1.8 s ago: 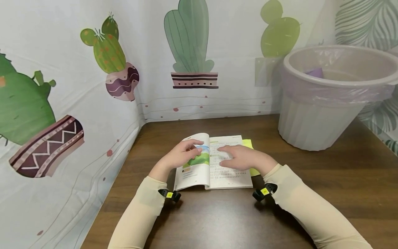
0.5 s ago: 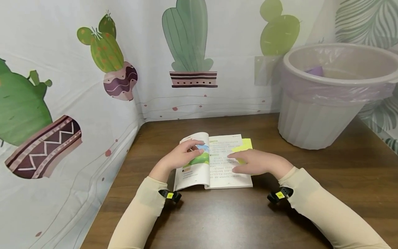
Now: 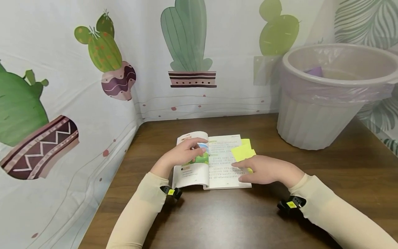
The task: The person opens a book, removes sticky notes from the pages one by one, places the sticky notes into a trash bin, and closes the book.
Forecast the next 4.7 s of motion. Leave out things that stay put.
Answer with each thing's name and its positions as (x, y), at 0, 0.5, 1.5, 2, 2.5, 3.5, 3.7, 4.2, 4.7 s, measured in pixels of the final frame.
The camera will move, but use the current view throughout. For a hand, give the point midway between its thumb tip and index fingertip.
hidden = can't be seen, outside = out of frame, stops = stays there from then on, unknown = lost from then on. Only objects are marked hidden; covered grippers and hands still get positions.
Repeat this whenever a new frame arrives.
left hand: (203, 145) (208, 136) (222, 131) (228, 140) stops
right hand: (231, 171) (237, 153) (245, 141) (243, 142) (243, 144) (242, 145) (242, 145) (240, 147) (240, 148)

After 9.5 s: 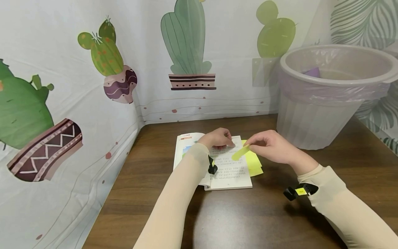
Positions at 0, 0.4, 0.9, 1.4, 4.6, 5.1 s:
yellow sticky note: (241, 153) (239, 150) (240, 141) (254, 121) hidden hidden
right hand: (242, 147) (240, 144) (241, 135) (257, 114) unknown

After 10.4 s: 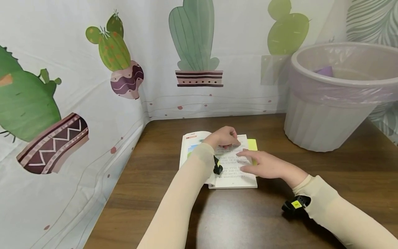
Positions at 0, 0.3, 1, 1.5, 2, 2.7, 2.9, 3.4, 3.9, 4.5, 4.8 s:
left hand: (233, 142) (233, 141) (233, 140) (234, 139) (232, 132) (227, 130) (224, 131) (217, 133) (208, 140) (201, 149) (198, 150)
right hand: (234, 160) (235, 153) (239, 148) (237, 151) stops

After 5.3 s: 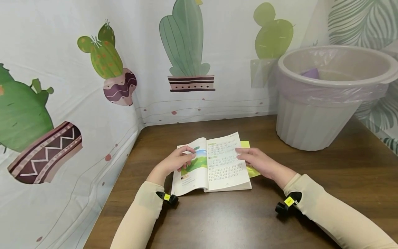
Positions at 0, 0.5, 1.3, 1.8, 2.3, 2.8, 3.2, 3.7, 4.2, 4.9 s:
left hand: (192, 154) (191, 153) (190, 153) (187, 152) (183, 150) (183, 150) (183, 151) (183, 151) (179, 150) (174, 150)
right hand: (231, 153) (232, 149) (225, 148) (211, 143) (197, 145) (195, 143) (200, 145) (198, 151) (193, 164) (191, 181)

